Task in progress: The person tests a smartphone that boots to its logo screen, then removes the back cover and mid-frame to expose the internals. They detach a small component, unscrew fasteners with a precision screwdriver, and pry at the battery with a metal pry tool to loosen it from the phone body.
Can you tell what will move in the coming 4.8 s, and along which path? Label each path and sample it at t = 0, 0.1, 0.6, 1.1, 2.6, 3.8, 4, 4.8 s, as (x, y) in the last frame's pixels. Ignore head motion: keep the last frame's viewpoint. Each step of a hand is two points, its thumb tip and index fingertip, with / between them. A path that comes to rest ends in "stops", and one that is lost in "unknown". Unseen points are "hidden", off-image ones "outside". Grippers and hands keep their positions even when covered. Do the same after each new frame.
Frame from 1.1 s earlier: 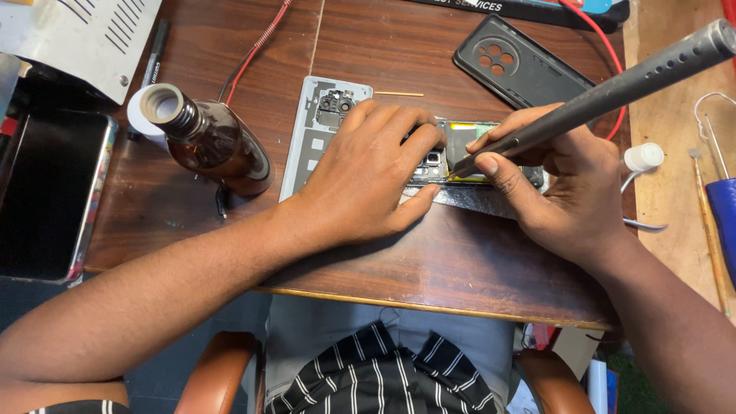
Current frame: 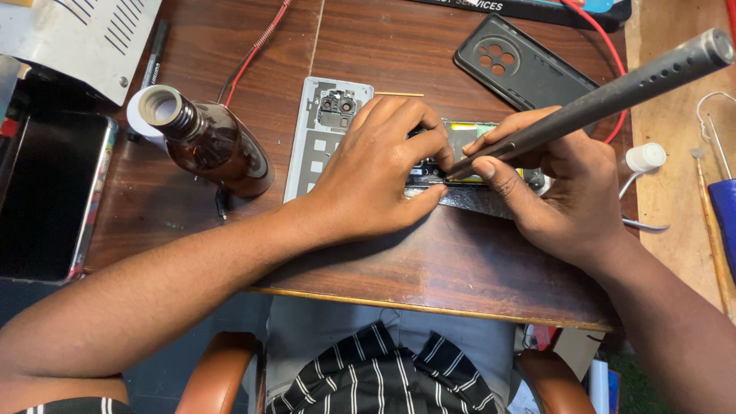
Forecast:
gray pen-style precision screwdriver: (590, 108) (593, 107) (601, 107) (634, 88) (642, 91) (634, 101) (626, 105) (601, 100)
left hand: (439, 190)/(436, 167) (439, 192)/(437, 166) (437, 188)/(434, 174) (452, 161)/(448, 150) (454, 165)/(458, 155) (456, 168)/(457, 142) (454, 174)/(463, 140) (426, 192)/(459, 142)
right hand: (484, 165)/(495, 134) (485, 163)/(496, 133) (491, 162)/(504, 131) (559, 115)/(573, 91) (558, 125)/(569, 97) (537, 139)/(555, 109) (527, 143)/(547, 117) (493, 158)/(505, 127)

